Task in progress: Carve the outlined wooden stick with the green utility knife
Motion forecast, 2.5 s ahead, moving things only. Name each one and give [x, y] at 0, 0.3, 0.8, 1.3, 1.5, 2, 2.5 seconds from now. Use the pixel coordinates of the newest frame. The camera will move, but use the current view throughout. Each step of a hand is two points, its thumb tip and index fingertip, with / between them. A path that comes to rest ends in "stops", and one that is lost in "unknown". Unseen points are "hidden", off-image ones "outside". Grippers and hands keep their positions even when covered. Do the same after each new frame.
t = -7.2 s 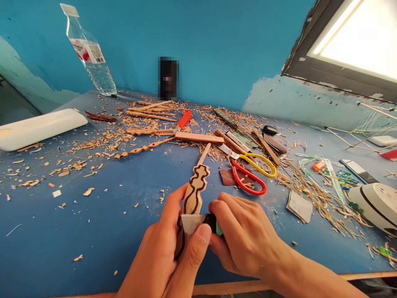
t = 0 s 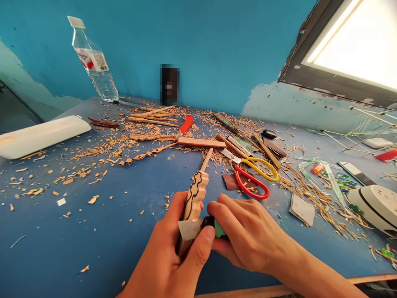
green utility knife: [220, 228] [218, 224] [217, 227] [215, 219] [217, 228] [216, 229] [215, 220]
right hand: [205, 241]/[207, 220] [206, 230]/[207, 212] [204, 239]/[203, 219] [207, 223]/[208, 204] [204, 238]/[204, 219] [203, 235]/[204, 218] [208, 225]/[205, 211]

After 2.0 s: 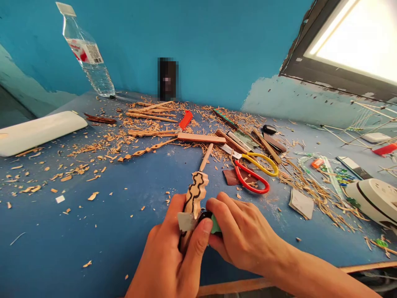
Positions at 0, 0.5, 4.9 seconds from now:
wooden stick with black outline: [189, 222] [187, 213] hidden
green utility knife: [217, 224] [216, 215] [221, 226]
left hand: [204, 216]/[209, 224] [205, 205]/[201, 214] unknown
right hand: [204, 230]/[205, 213] [209, 220]/[206, 207] [212, 232]/[212, 226]

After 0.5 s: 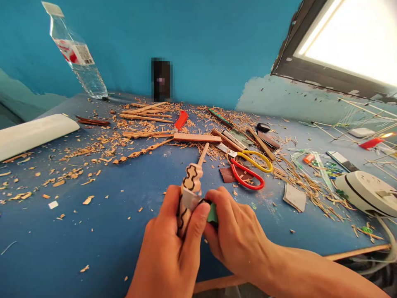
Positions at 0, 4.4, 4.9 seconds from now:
green utility knife: [213, 214] [218, 223] [208, 225]
right hand: [207, 218]/[204, 206] [209, 229]/[210, 224] [192, 224]/[198, 226]

